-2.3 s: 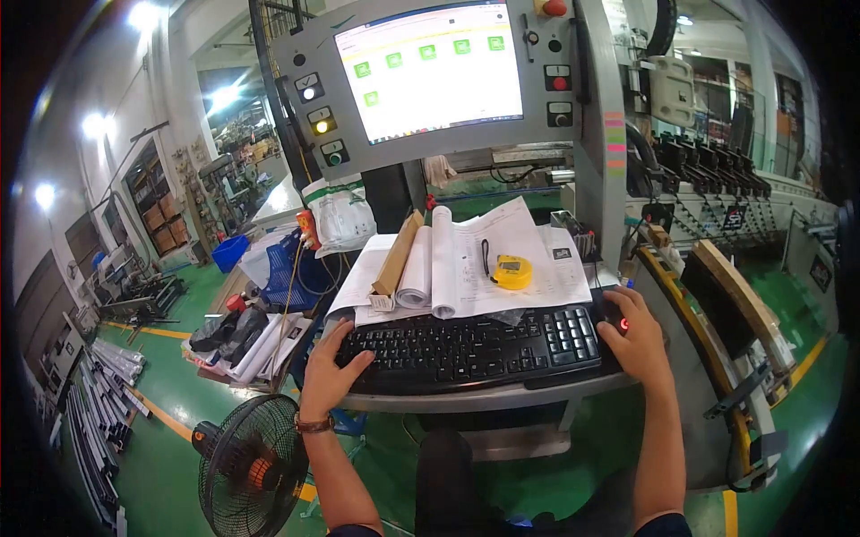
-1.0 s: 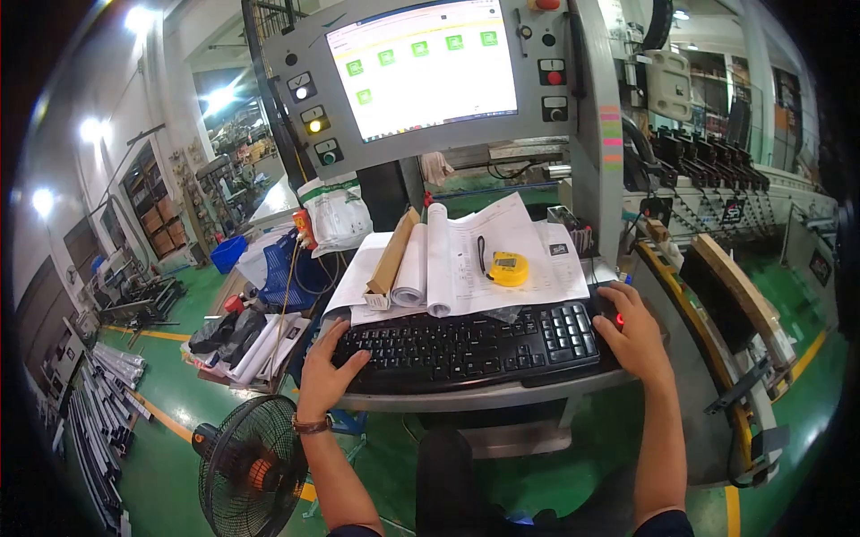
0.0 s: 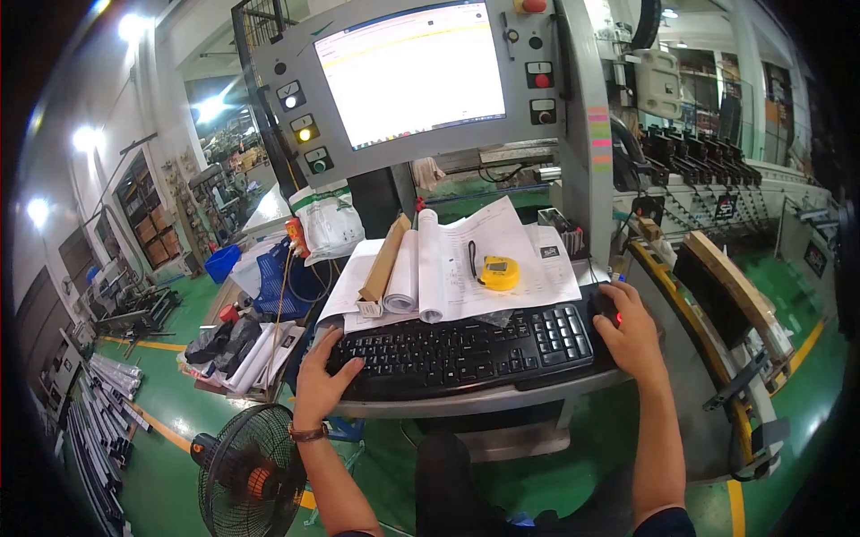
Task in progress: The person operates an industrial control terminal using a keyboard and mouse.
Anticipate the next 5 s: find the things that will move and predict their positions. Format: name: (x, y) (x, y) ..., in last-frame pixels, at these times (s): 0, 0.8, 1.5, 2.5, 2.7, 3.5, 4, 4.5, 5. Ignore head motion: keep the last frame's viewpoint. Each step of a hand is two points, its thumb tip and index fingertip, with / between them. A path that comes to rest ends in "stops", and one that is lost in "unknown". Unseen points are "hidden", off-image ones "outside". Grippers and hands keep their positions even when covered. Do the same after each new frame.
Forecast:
left hand: (360, 363)/(338, 332) (359, 364)/(337, 332) (359, 364)/(338, 332) (227, 495)/(254, 449) (210, 463)/(235, 421) (209, 458)/(268, 448) (223, 470)/(281, 454) (231, 472)/(291, 458) (231, 466)/(293, 454)

